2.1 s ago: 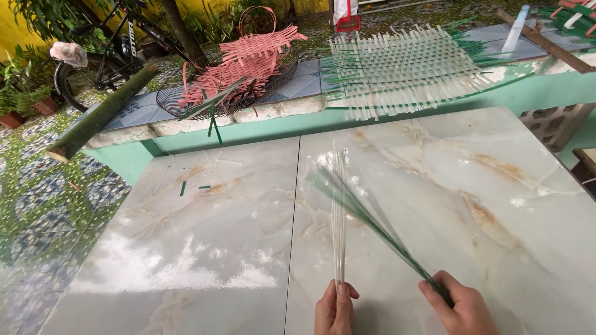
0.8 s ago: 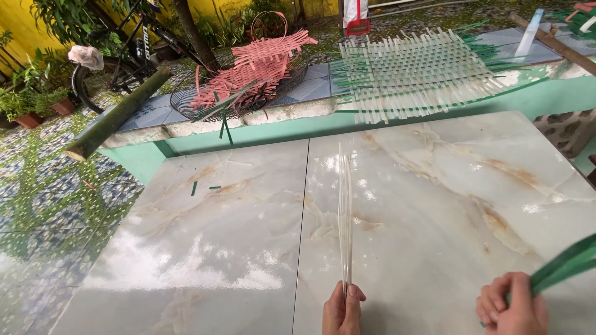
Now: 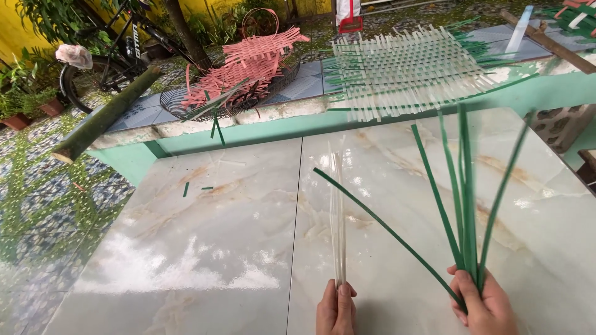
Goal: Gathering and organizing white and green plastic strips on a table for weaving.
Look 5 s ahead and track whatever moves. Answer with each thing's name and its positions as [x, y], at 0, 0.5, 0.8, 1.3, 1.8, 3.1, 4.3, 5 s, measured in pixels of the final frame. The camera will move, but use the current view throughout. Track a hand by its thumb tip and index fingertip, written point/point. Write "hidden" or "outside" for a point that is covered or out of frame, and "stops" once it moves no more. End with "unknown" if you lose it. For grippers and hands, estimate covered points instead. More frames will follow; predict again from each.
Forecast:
bunch of green plastic strips: [468, 219] [504, 227] [492, 215] [492, 226] [510, 227] [486, 257] [467, 252] [458, 261]
bunch of white plastic strips: [338, 228] [338, 226] [336, 224] [334, 225] [336, 225] [336, 227] [444, 247] [442, 249]
left hand: [342, 284]/[352, 302] [343, 286]/[353, 301] [340, 287]/[352, 301] [342, 287]/[352, 301] [342, 287]/[353, 302] [343, 288]/[353, 302] outside/[375, 330] outside/[375, 327]
right hand: [463, 273]/[449, 274] [476, 265]/[475, 286] [468, 272]/[461, 255] [456, 276]/[450, 261] [473, 272]/[459, 258] [466, 270]/[463, 246] [452, 275]/[436, 267] [439, 283]/[427, 268]

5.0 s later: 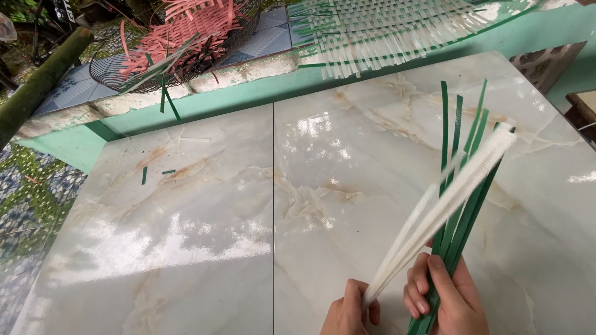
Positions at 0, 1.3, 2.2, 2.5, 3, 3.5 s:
bunch of green plastic strips: [456, 233] [426, 247] [414, 219] [399, 214] [367, 215] [388, 229]
bunch of white plastic strips: [436, 219] [432, 212] [393, 202] [349, 202] [329, 200] [318, 216]
left hand: [392, 324]/[367, 308] [381, 322]/[366, 311] [378, 293]/[361, 314] [353, 285]/[354, 298] [340, 269]/[350, 279] [339, 269]/[346, 267]
right hand: [435, 258]/[421, 242] [407, 281]/[402, 294] [387, 293]/[375, 280] [382, 282]/[369, 274] [375, 288]/[354, 287] [380, 281]/[371, 263]

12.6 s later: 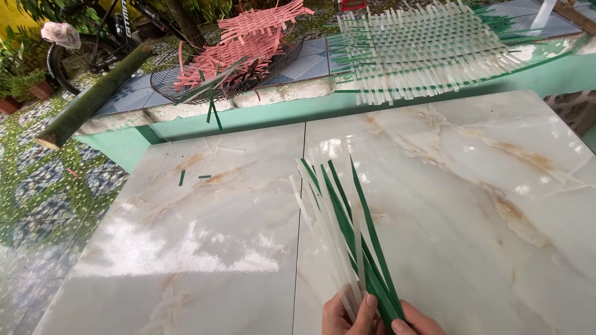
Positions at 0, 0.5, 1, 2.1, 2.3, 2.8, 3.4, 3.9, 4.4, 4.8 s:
bunch of green plastic strips: [365, 256] [369, 255] [374, 255] [363, 263] [368, 257] [382, 250] [389, 250] [391, 249] [386, 249] [385, 249]
left hand: [376, 293]/[376, 304] [382, 296]/[386, 303] [376, 295]/[386, 298] [371, 290]/[371, 291] [377, 293]/[377, 292] [384, 300]/[377, 287] [387, 303]/[382, 287] stops

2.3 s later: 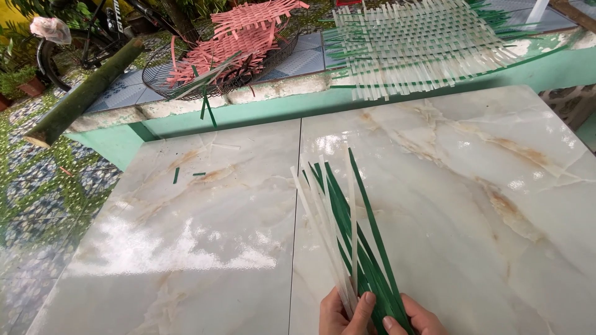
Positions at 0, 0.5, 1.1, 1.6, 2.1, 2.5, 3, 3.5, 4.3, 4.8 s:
bunch of green plastic strips: [365, 253] [378, 245] [386, 245] [388, 244] [382, 245] [381, 245] [388, 245] [389, 244] [386, 246] [416, 245]
bunch of white plastic strips: [329, 242] [333, 242] [338, 242] [338, 241] [340, 241] [340, 241] [338, 242] [337, 241] [356, 237] [330, 234]
left hand: [374, 288]/[374, 288] [381, 295]/[373, 283] [384, 298]/[378, 283] [383, 297]/[379, 284] [382, 297]/[381, 283] [382, 298]/[381, 282] [381, 298]/[377, 287] [382, 297]/[376, 287] [373, 287]/[378, 305] [339, 282]/[358, 280]
right hand: [385, 315]/[373, 296] [386, 309]/[378, 298] [385, 307]/[380, 294] [390, 304]/[383, 292] [389, 306]/[380, 296] [387, 307]/[383, 296] [389, 304]/[382, 288] [386, 305]/[385, 292] [385, 310]/[381, 281] [411, 296]/[402, 276]

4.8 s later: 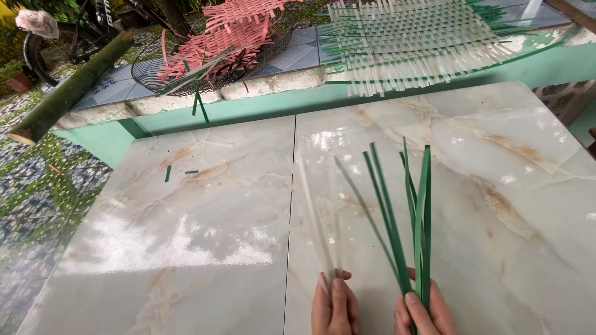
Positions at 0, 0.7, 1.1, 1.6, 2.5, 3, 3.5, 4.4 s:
bunch of green plastic strips: [412, 242] [423, 232] [411, 195] [389, 133] [349, 142] [345, 150] stops
bunch of white plastic strips: [326, 233] [386, 210] [363, 128] stops
left hand: [335, 280]/[354, 278] [400, 248]/[394, 247] [400, 199]/[412, 214] [395, 131]/[398, 168] [342, 126]/[344, 117] [334, 145]/[343, 134] [340, 150]/[350, 149] [341, 153]/[352, 151]
right hand: [407, 294]/[398, 273] [422, 293]/[405, 297] unknown

